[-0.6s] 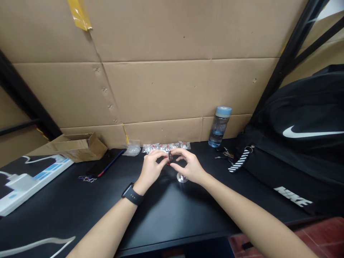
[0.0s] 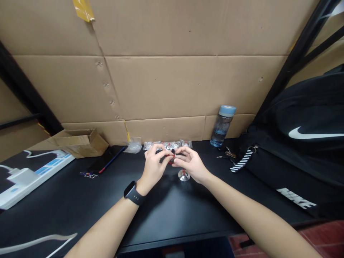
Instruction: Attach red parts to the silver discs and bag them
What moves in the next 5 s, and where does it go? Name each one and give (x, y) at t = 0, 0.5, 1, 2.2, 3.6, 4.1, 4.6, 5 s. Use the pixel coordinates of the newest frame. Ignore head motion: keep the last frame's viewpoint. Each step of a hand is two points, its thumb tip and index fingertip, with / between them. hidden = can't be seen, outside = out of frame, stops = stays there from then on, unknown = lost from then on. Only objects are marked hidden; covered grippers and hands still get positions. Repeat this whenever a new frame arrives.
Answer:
silver disc: (174, 156) (174, 155) (174, 156) (183, 165) (187, 167) (186, 165) (183, 152) (179, 155)
silver disc with red stem: (184, 176) (184, 176) (184, 176) (184, 176) (184, 176) (183, 176) (170, 150) (171, 155)
small red plastic part: (172, 156) (172, 155) (173, 156) (184, 161) hidden (188, 162) (185, 150) (182, 153)
left hand: (170, 156)/(172, 155) (170, 156)/(171, 155) (170, 156)/(171, 156) (161, 159)/(161, 156) (182, 175)/(185, 170) (183, 173)/(183, 173) (169, 155)/(169, 156) (171, 155)/(172, 156)
right hand: (175, 161)/(177, 154) (174, 161)/(177, 157) (176, 157)/(175, 157) (186, 160)/(186, 161) (188, 164)/(188, 164) (189, 163)/(187, 165) (184, 153)/(184, 155) (179, 154)/(179, 154)

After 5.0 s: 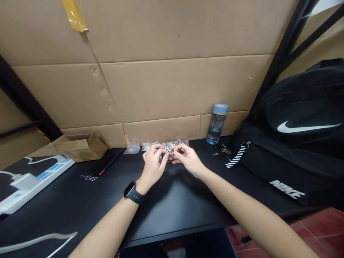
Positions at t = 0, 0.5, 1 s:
left hand: (167, 154)/(168, 155) (163, 155)/(163, 155) (153, 173)/(156, 171)
right hand: (174, 153)/(174, 153) (173, 154)/(171, 147) (173, 162)/(171, 149)

